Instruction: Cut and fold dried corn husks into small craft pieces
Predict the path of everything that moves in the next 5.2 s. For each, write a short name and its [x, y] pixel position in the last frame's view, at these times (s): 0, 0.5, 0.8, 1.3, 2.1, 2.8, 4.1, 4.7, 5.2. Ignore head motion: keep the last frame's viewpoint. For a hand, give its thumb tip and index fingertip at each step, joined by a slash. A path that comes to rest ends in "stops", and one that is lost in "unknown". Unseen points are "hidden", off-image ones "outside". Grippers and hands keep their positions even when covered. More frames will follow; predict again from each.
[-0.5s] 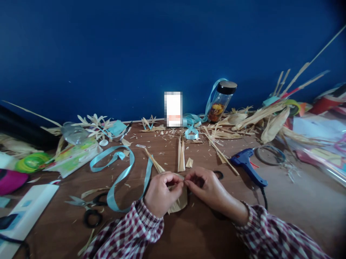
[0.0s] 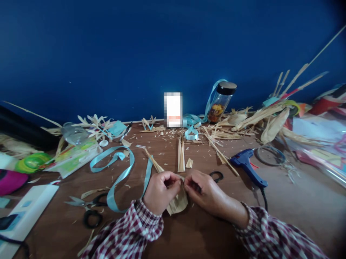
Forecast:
rectangular corn husk piece: [178, 199] [162, 181] [156, 175] [164, 182] [179, 199] [176, 209] [178, 188] [183, 170] [183, 168]
narrow corn husk strip: hidden [178, 181] [184, 181] [196, 162] [189, 176] [189, 179] [203, 147] stops
left hand: [180, 181]/[182, 184] [163, 164]/[164, 165] [156, 160]/[157, 161] [164, 165]/[165, 166] [181, 182]/[186, 183] [188, 186]/[186, 193] [177, 173]/[178, 170] [178, 172]/[173, 163] [182, 180]/[184, 169]
right hand: [188, 185]/[188, 189] [188, 185]/[189, 190] [193, 173]/[196, 180] [202, 157]/[203, 162] [193, 166]/[195, 172] [189, 172]/[191, 180] [187, 178]/[183, 178] [192, 168]/[194, 169] [190, 169]/[193, 172]

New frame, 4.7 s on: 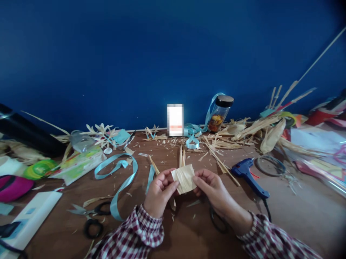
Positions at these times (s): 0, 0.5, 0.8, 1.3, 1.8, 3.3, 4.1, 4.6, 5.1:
rectangular corn husk piece: [184, 179] [185, 177] [178, 175] [183, 178] [183, 176] [180, 182] [176, 186] [173, 186] [169, 183]
left hand: [179, 181]/[174, 171] [183, 189]/[185, 178] [181, 186]/[182, 182] [182, 193]/[184, 180] [184, 190]/[185, 188] [186, 191]/[175, 170] [183, 188]/[179, 174] [181, 184]/[179, 180] [176, 179]/[173, 175]
right hand: [193, 176]/[195, 178] [191, 178]/[194, 181] [189, 184]/[192, 179] [190, 189]/[188, 187] [189, 188]/[187, 187] [191, 182]/[196, 173] [197, 174]/[196, 178] [216, 207]/[213, 197] [234, 210]/[222, 206]

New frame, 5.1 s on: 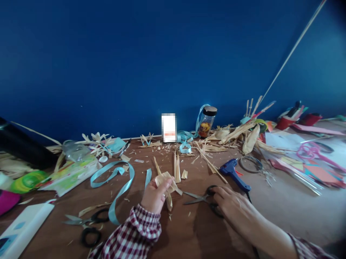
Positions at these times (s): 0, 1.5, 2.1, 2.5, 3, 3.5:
large black-handled scissors: [204, 199] [191, 204] stops
left hand: [172, 178]/[169, 176] [166, 174]/[163, 175] stops
right hand: [223, 203]/[214, 202] [199, 209]/[187, 210] [200, 210]/[187, 209] [201, 211]/[188, 211] [202, 210]/[188, 210] [202, 208]/[188, 211]

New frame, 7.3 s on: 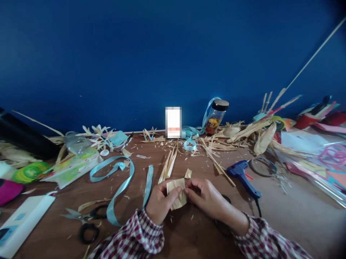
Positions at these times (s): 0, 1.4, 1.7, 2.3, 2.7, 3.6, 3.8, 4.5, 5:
rectangular corn husk piece: [177, 194] [176, 204] [176, 204] [172, 198] [175, 197] [175, 193] [174, 191] [171, 187] [171, 185]
thin corn husk sliver: hidden hidden hidden hidden hidden [187, 190] [186, 190] [184, 190] [195, 174]
left hand: [183, 187]/[183, 184] [184, 192]/[182, 197] [183, 192]/[181, 197] [177, 183]/[177, 188] [183, 194]/[180, 186] [182, 194]/[182, 186] [182, 191]/[181, 185] [179, 187]/[177, 183] [177, 184]/[175, 181]
right hand: [185, 190]/[187, 195] [187, 192]/[187, 194] [187, 192]/[186, 195] [186, 193]/[184, 195] [190, 185]/[190, 188] [192, 187]/[192, 189] [192, 188]/[192, 190] [194, 187]/[195, 190] [202, 175]/[202, 176]

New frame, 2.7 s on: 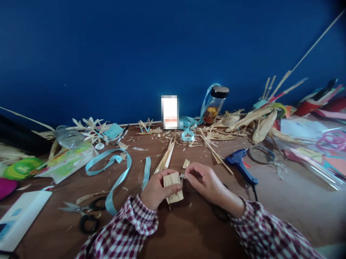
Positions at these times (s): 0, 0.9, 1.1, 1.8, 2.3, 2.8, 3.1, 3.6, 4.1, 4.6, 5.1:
rectangular corn husk piece: [173, 187] [173, 183] [172, 181] [169, 178] [168, 176] [175, 179] [177, 183] [177, 178] [179, 169] stops
thin corn husk sliver: hidden [184, 180] [183, 180] [182, 180] [193, 165] [200, 154] stops
left hand: [181, 184]/[178, 177] [180, 184]/[180, 177] [179, 182]/[179, 175] [177, 177]/[175, 173] [175, 175]/[173, 172] [180, 181]/[178, 172] [186, 187]/[182, 179] [175, 170]/[176, 175] [180, 176]/[179, 177] [179, 176]/[176, 178] [178, 175]/[175, 178]
right hand: [187, 175]/[187, 178] [189, 177]/[190, 179] [190, 178]/[190, 180] [192, 177]/[192, 180] [200, 165]/[200, 166] [194, 170]/[189, 158] [184, 189]/[181, 185] [184, 182]/[183, 184] [186, 172]/[186, 176] [185, 173]/[187, 174] [186, 172]/[189, 174]

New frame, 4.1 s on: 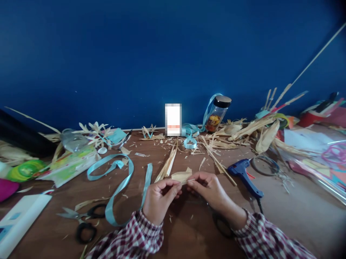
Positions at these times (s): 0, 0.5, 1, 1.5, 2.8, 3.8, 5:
rectangular corn husk piece: [181, 178] [181, 179] [181, 179] [181, 180] [181, 181] [179, 182] [177, 185]
left hand: [182, 185]/[181, 186] [181, 185]/[178, 187] [180, 184]/[177, 186] [181, 184]/[168, 184] [183, 185]/[170, 178] [183, 185]/[175, 179] [183, 188]/[176, 180]
right hand: [188, 182]/[188, 185] [188, 183]/[189, 184] [189, 182]/[191, 183] [187, 181]/[195, 182] [187, 182]/[198, 180] [188, 184]/[195, 179] [189, 178]/[190, 179]

